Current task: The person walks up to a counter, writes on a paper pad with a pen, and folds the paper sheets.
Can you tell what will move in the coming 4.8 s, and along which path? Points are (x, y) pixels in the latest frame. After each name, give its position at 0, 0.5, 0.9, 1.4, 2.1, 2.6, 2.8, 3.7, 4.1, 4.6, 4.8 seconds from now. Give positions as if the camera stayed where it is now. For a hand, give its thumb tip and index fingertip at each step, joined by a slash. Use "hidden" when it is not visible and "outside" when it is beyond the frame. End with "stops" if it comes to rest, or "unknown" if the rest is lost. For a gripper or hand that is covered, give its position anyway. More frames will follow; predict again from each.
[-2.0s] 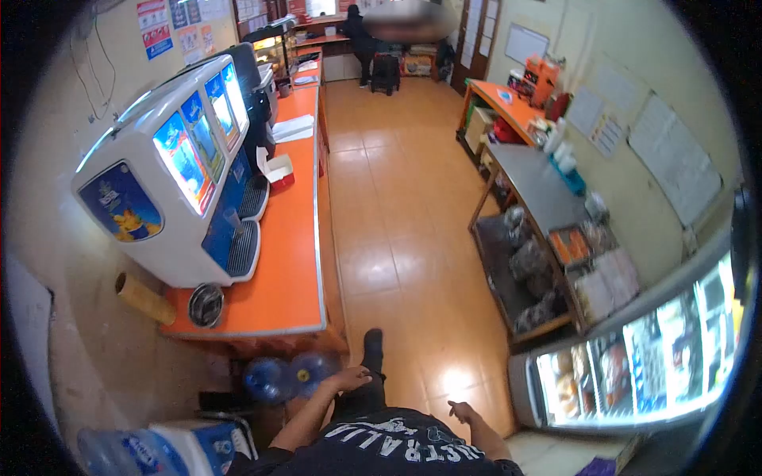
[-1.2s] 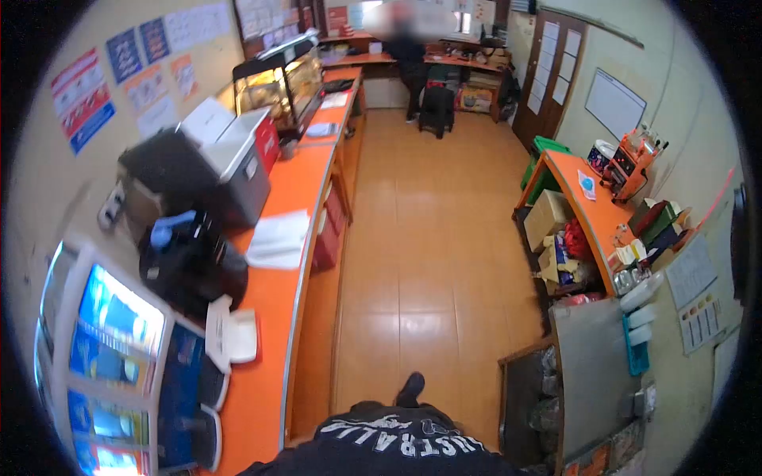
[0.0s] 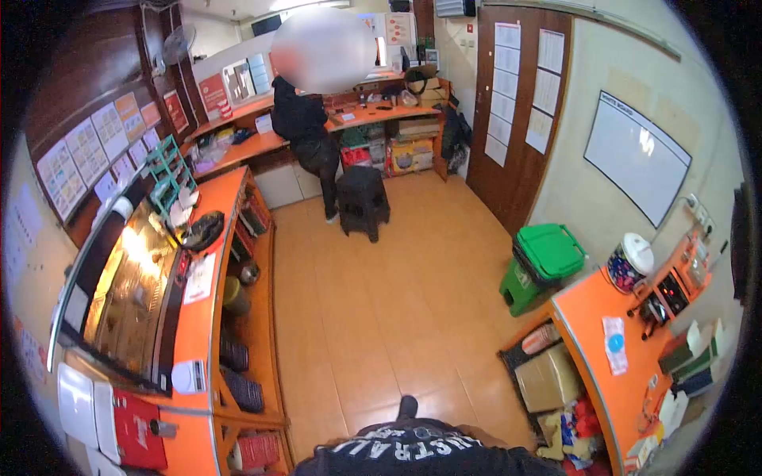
left hand: (354, 428)/(355, 431) (366, 337)/(367, 343) (369, 250)/(370, 255) (388, 197)/(390, 200) (349, 119)/(345, 116) (343, 126)/(338, 125) (353, 120)/(348, 121) (349, 113)/(345, 115) (351, 116)/(349, 118) (355, 104)/(353, 105) (354, 106)/(352, 107)
right hand: (449, 427)/(448, 429) (455, 309)/(453, 313) (461, 265)/(461, 271) (434, 172)/(436, 175) (391, 114)/(390, 113) (368, 118)/(365, 117) (361, 114)/(357, 112) (370, 117)/(367, 117) (364, 114)/(361, 112) (361, 110)/(361, 106) (361, 108)/(362, 108)

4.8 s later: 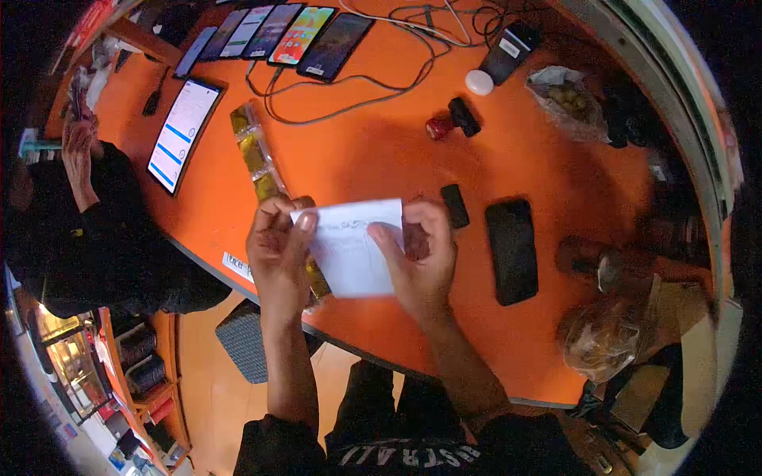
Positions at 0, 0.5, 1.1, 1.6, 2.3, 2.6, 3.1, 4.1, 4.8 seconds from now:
white paper receipt pad: (354, 246) (390, 317) (411, 308) (405, 290) (435, 277) (438, 275) (441, 274) (435, 290) (441, 292)
left hand: (310, 216)/(296, 209) (377, 310)/(385, 313) (414, 318)/(417, 306) (409, 313)/(414, 271) (405, 335)/(419, 296) (410, 341)/(418, 322) (418, 330)/(426, 320) (433, 296)/(414, 293) (390, 325)/(419, 277)
right hand: (374, 232)/(399, 212) (409, 302)/(409, 269) (406, 303)/(426, 253) (416, 286)/(419, 261) (472, 248)/(449, 246) (474, 246)/(456, 240) (488, 243)/(464, 230) (440, 267)/(447, 235) (448, 262)/(451, 229)

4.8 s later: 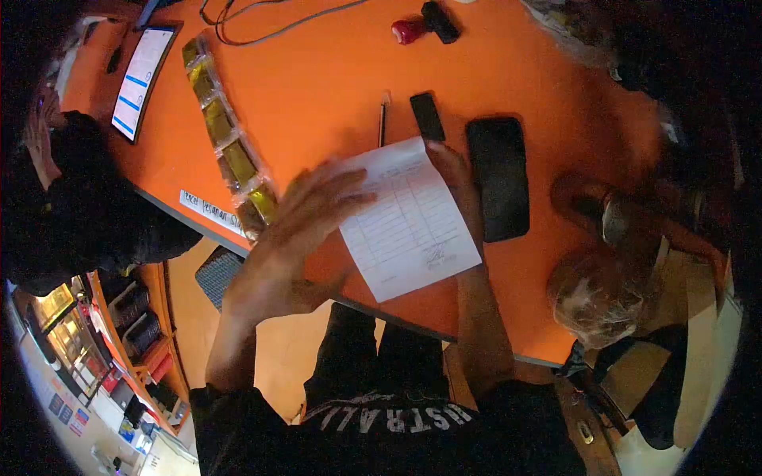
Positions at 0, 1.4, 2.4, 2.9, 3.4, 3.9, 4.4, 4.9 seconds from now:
white paper receipt pad: (405, 219) (330, 170) (323, 150) stops
thin ballpoint pen: (382, 124) (396, 117) (419, 200) (412, 179) (409, 188) stops
left hand: (340, 258)/(370, 197) (297, 146)/(280, 120) (360, 208)/(343, 169) stops
right hand: (415, 184)/(420, 144) (406, 122)/(403, 136) (385, 186)/(411, 178) (375, 194)/(381, 188) stops

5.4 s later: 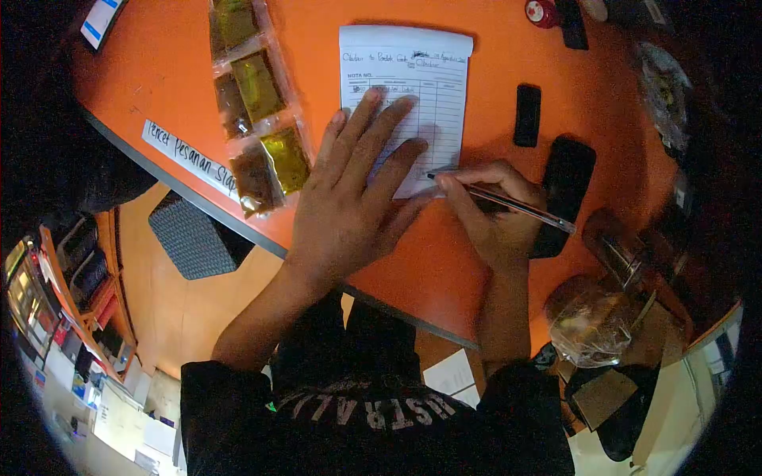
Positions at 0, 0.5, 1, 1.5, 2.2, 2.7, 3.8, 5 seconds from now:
thin ballpoint pen: (502, 201) (507, 197) (506, 211) (501, 212) (499, 209) (500, 212) (498, 209) (495, 216)
right hand: (442, 180)/(458, 180) (445, 173)/(460, 176) (446, 193)/(465, 191) (440, 192)/(455, 190) (437, 188)/(456, 186) (435, 192)/(453, 190) (431, 187)/(471, 190) (427, 193)/(467, 193)

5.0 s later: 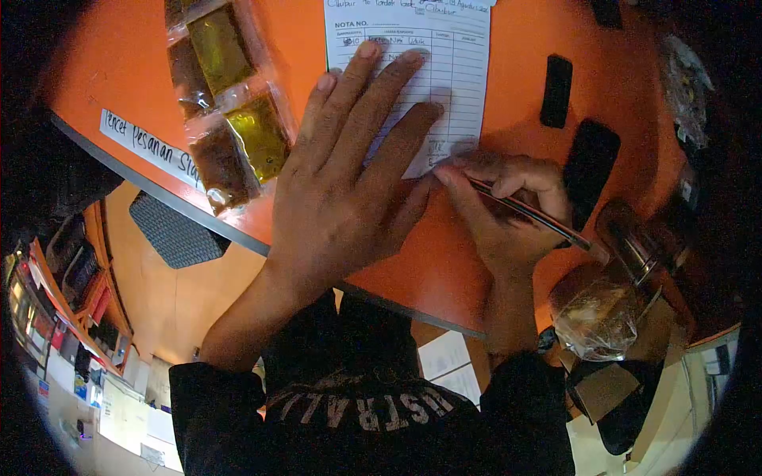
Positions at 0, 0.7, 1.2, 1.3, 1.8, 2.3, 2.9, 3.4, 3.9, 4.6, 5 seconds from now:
thin ballpoint pen: (524, 212) (530, 208) (530, 211) (532, 211) (532, 212) (531, 216) (532, 216) (540, 210) (531, 208) (537, 211) (546, 205)
right hand: (441, 178)/(492, 181) (448, 173)/(501, 182) (449, 172)/(503, 182) (457, 169)/(507, 185) (449, 169)/(500, 182) (451, 173)/(507, 186) (453, 166)/(506, 186) (460, 175)/(521, 189) (453, 174)/(513, 184) (458, 172)/(520, 186) (472, 165)/(535, 184)

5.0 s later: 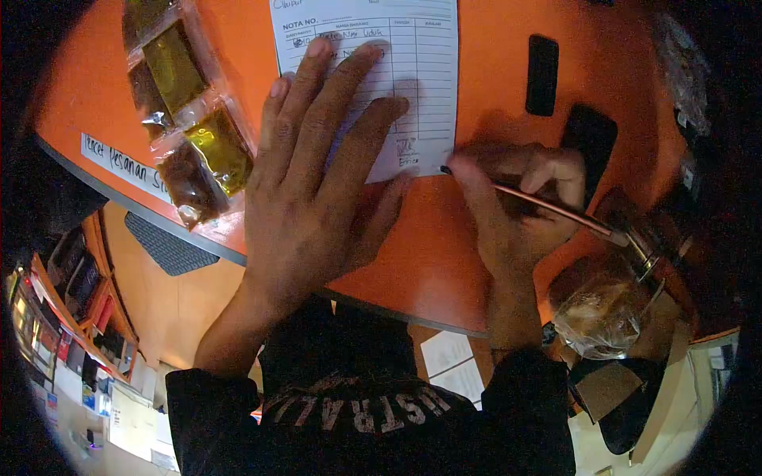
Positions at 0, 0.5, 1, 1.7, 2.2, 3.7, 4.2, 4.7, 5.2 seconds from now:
white paper receipt pad: (371, 76) (371, 76) (371, 76) (371, 76) (371, 76) (380, 102) (432, 142) (391, 153) (394, 124)
thin ballpoint pen: (537, 202) (553, 156) (618, 95) (487, 416) outside (710, 151) stops
left hand: (383, 172)/(392, 103) (402, 178)/(400, 102) unknown
right hand: (450, 164)/(521, 183) (546, 141)/(537, 172) (601, 97)/(620, 67) (466, 396)/(468, 349) outside (484, 97)/(484, 64) (621, 172)/(609, 96) (559, 211)/(571, 131) (505, 154)/(545, 81)

